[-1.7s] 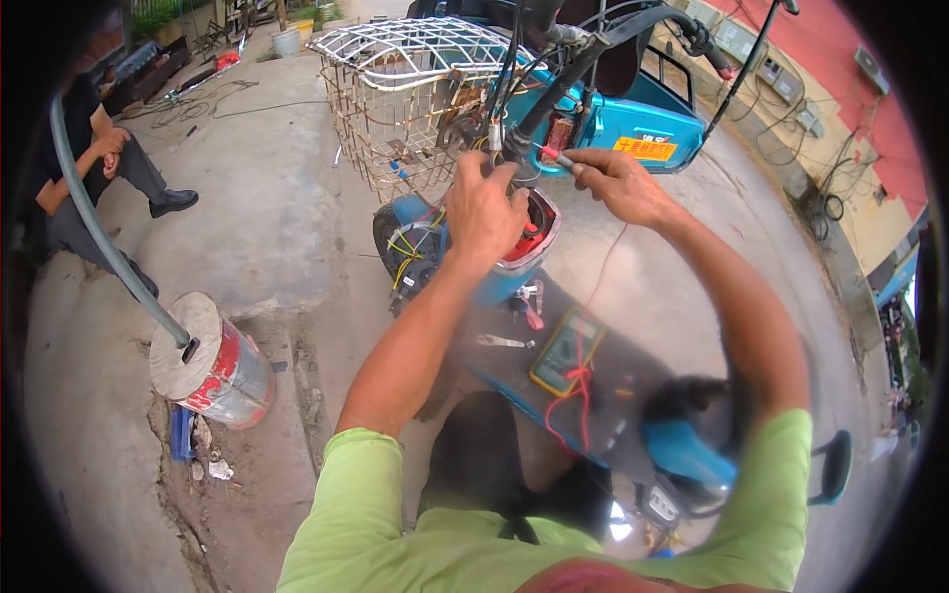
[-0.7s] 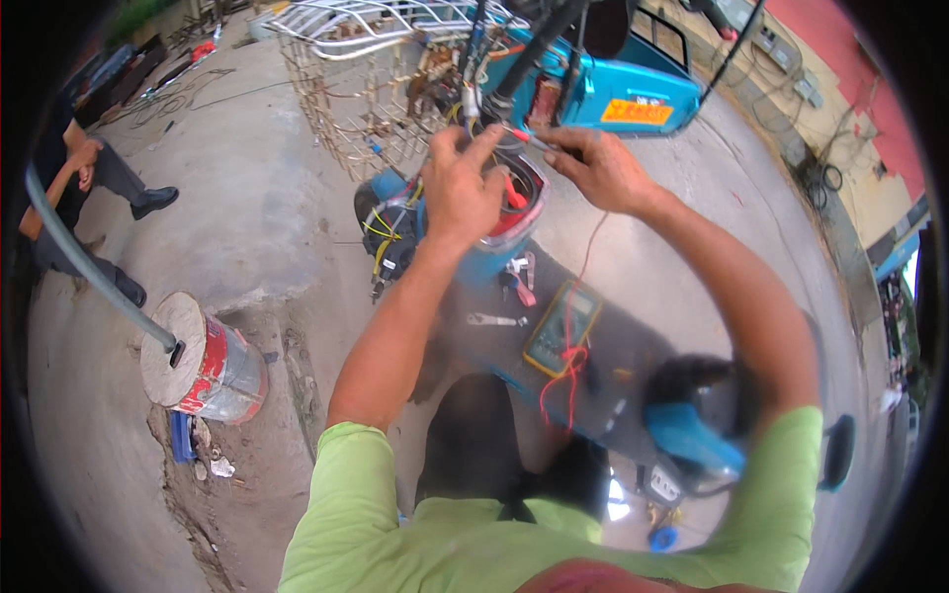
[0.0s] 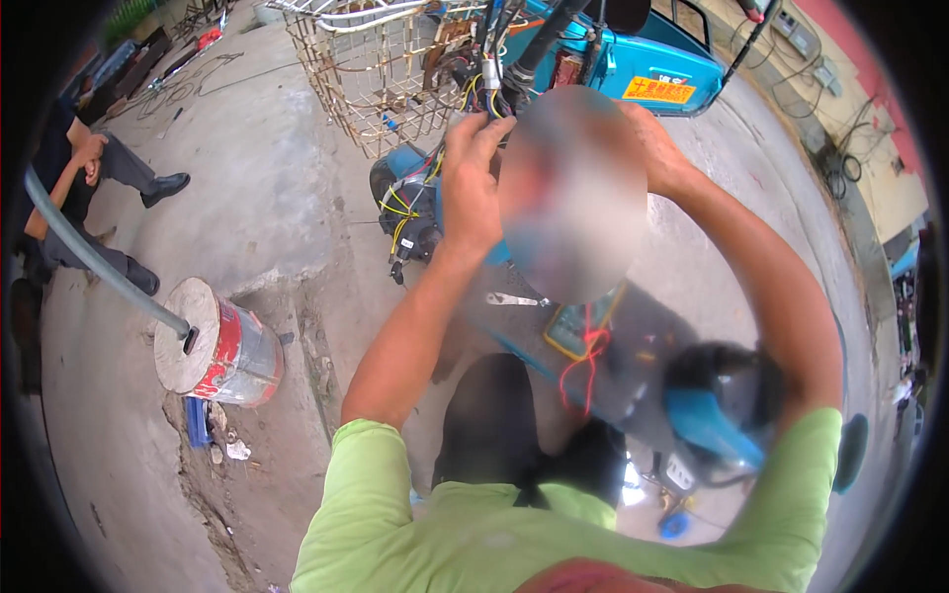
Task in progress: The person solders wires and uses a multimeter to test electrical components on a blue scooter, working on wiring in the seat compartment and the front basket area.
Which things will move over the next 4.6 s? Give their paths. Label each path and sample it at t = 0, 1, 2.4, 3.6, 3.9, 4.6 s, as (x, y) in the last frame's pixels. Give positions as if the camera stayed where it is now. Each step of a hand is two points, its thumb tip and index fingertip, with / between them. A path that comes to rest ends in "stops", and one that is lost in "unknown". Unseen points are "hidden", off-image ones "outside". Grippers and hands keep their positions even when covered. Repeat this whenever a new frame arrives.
black and yellow wiring harness with connectors: (491, 104) (484, 100) (514, 91) (465, 112) (470, 117) (472, 119)
left hand: (524, 158)/(511, 123) (472, 115)/(463, 94) (460, 136)/(461, 127) (433, 130)/(443, 128) (426, 136)/(435, 133) (422, 144)/(418, 142)
right hand: (577, 130)/(565, 112) (554, 183)/(541, 157) (613, 81)/(603, 77) (613, 73)/(602, 72) (613, 78)/(601, 75) (607, 86)/(594, 79)

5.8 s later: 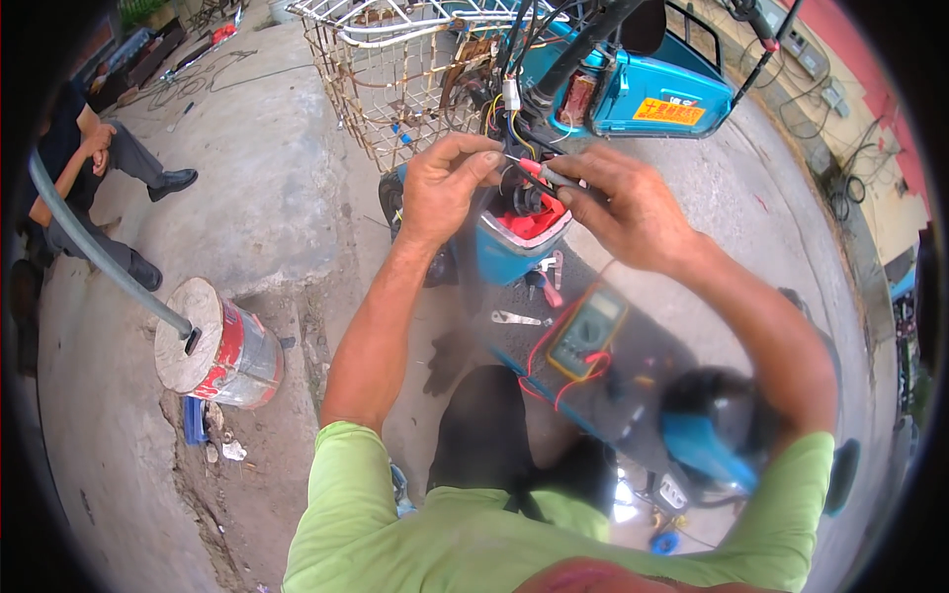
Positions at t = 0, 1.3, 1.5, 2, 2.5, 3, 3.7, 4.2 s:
black and yellow wiring harness with connectors: (504, 145) (495, 154) (493, 153) (499, 155) (499, 151) (501, 151) (522, 155) (521, 154)
left hand: (493, 156)/(497, 147) (491, 171)/(498, 163) (486, 170)/(495, 160) (494, 170)/(503, 161) (494, 168)/(503, 158) (495, 170)/(505, 161) (514, 175)/(521, 171) (514, 171)/(522, 169)
right hand: (572, 196)/(557, 167) (559, 200)/(542, 174) (556, 199)/(540, 174) (563, 198)/(547, 173) (559, 198)/(546, 170) (564, 198)/(549, 173) (571, 199)/(560, 175) (569, 201)/(556, 175)

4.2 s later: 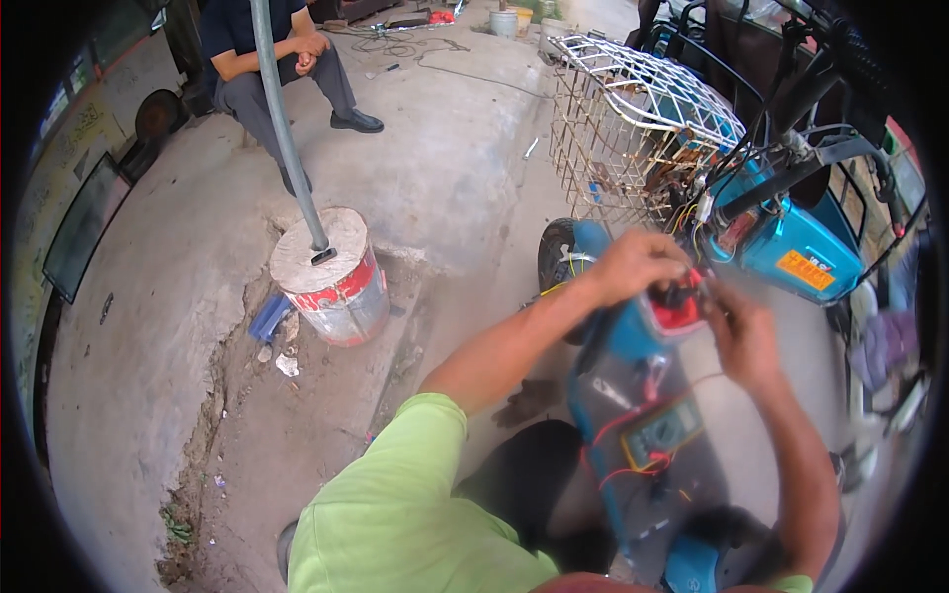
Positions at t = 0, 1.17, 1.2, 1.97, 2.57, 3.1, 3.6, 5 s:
red-tipped grey multimeter probe: (701, 286) (705, 289) (713, 296) (683, 283) outside hidden outside outside
black and yellow wiring harness with connectors: (691, 258) (703, 258) (720, 262) (680, 247) (671, 235) (664, 232) (663, 229) (785, 543)
left hand: (680, 269)/(686, 270) (679, 267)/(687, 269) (686, 271)/(693, 273) (643, 226)/(647, 227) (646, 210)/(649, 205) (646, 213)/(646, 205) (645, 213)/(647, 206) (683, 587)/(692, 589)
right hand: (711, 311)/(709, 287) (715, 314)/(713, 287) (720, 318)/(718, 289) (676, 309)/(677, 300) outside outside outside outside

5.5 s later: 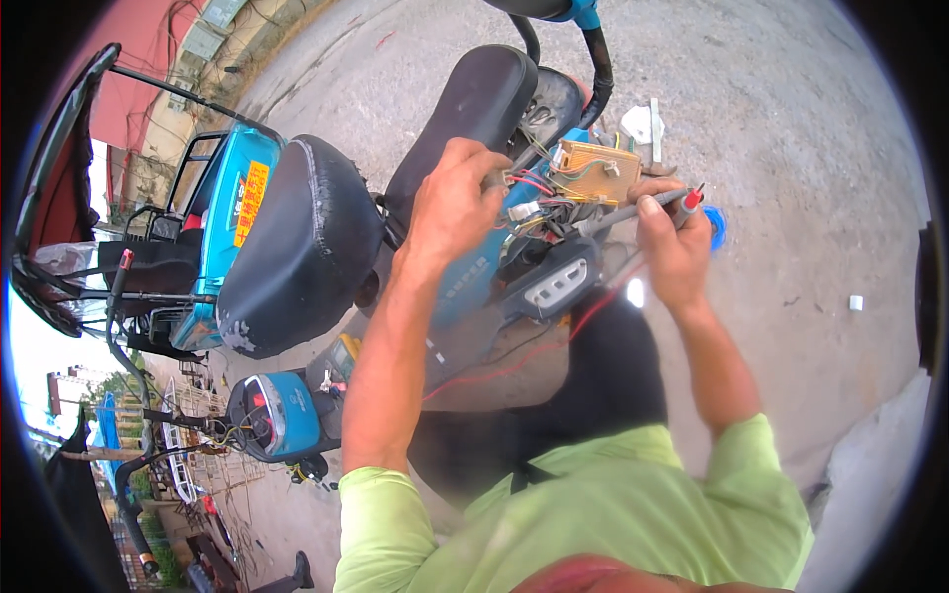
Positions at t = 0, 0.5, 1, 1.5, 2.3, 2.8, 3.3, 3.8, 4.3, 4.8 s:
red-tipped grey multimeter probe: (687, 208) (613, 171) (498, 162) (495, 134) (497, 142) (498, 136) stops
black-tipped grey multimeter probe: (611, 219) (599, 209) (588, 201) (579, 194) (582, 189) stops
white connector with red and black wires: (494, 179) (493, 203) (492, 192) (497, 195) (498, 193) (508, 181) (509, 179) (509, 178) (504, 190) (511, 187)
left hand: (492, 194)/(501, 160) (493, 216)/(492, 199) (494, 207)/(490, 190) (494, 214)/(492, 199) (495, 205)/(489, 200) (505, 189)/(499, 182) (499, 187)/(497, 174) stops
right hand: (647, 202)/(635, 195) (576, 179)/(583, 174) (532, 177)/(527, 167) (525, 165)/(526, 163) (515, 171)/(527, 170) (521, 170)/(533, 174) (523, 173)/(532, 172) (525, 177)/(531, 174) (523, 172)/(532, 171) (527, 169)/(537, 171)

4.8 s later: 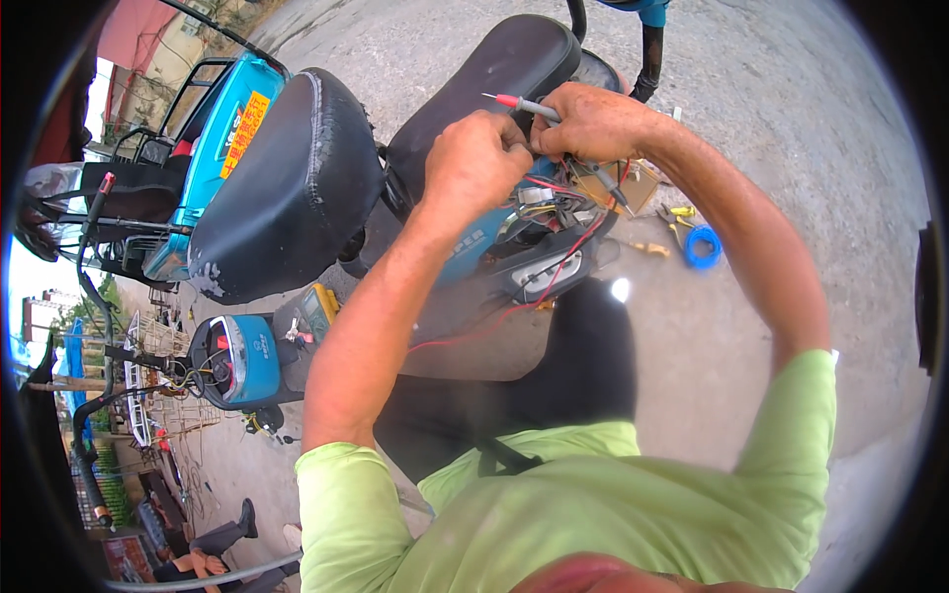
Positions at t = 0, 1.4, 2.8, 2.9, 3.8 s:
red-tipped grey multimeter probe: (531, 107) (510, 122) (518, 100) stops
black-tipped grey multimeter probe: (607, 181) (596, 180) (595, 161) (598, 160) (606, 164)
white connector with red and black wires: (526, 163) (508, 170) (525, 151) (526, 151) (509, 165)
left hand: (513, 155)/(510, 147) (496, 158)/(489, 155) (514, 153)/(511, 142) (515, 153)/(510, 145) (496, 142)/(486, 142)

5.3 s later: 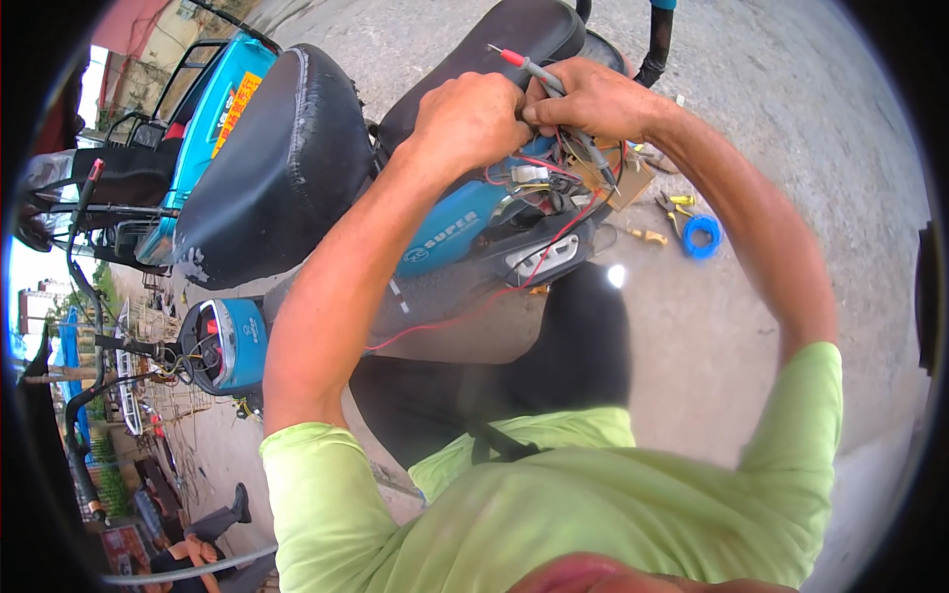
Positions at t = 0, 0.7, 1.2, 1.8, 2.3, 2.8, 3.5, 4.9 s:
red-tipped grey multimeter probe: (535, 70) (537, 73) (533, 76) (546, 70) (547, 66) (659, 11) (696, 94) hidden
white connector with red and black wires: (520, 141) (506, 143) (500, 142) (506, 140) (516, 141) hidden hidden hidden
left hand: (524, 133)/(511, 120) (503, 124)/(497, 119) (486, 115)/(491, 119) (462, 107)/(463, 93) (515, 122)/(508, 112) (526, 121)/(532, 110) (536, 113)/(539, 103) (480, 308)/(468, 288)
right hand: (536, 117)/(549, 126) (533, 126)/(543, 122) (524, 118)/(540, 125) (531, 112)/(543, 120) (536, 109)/(542, 118) (629, 14)/(618, 44) (649, 73)/(624, 56) (499, 317)/(492, 261)

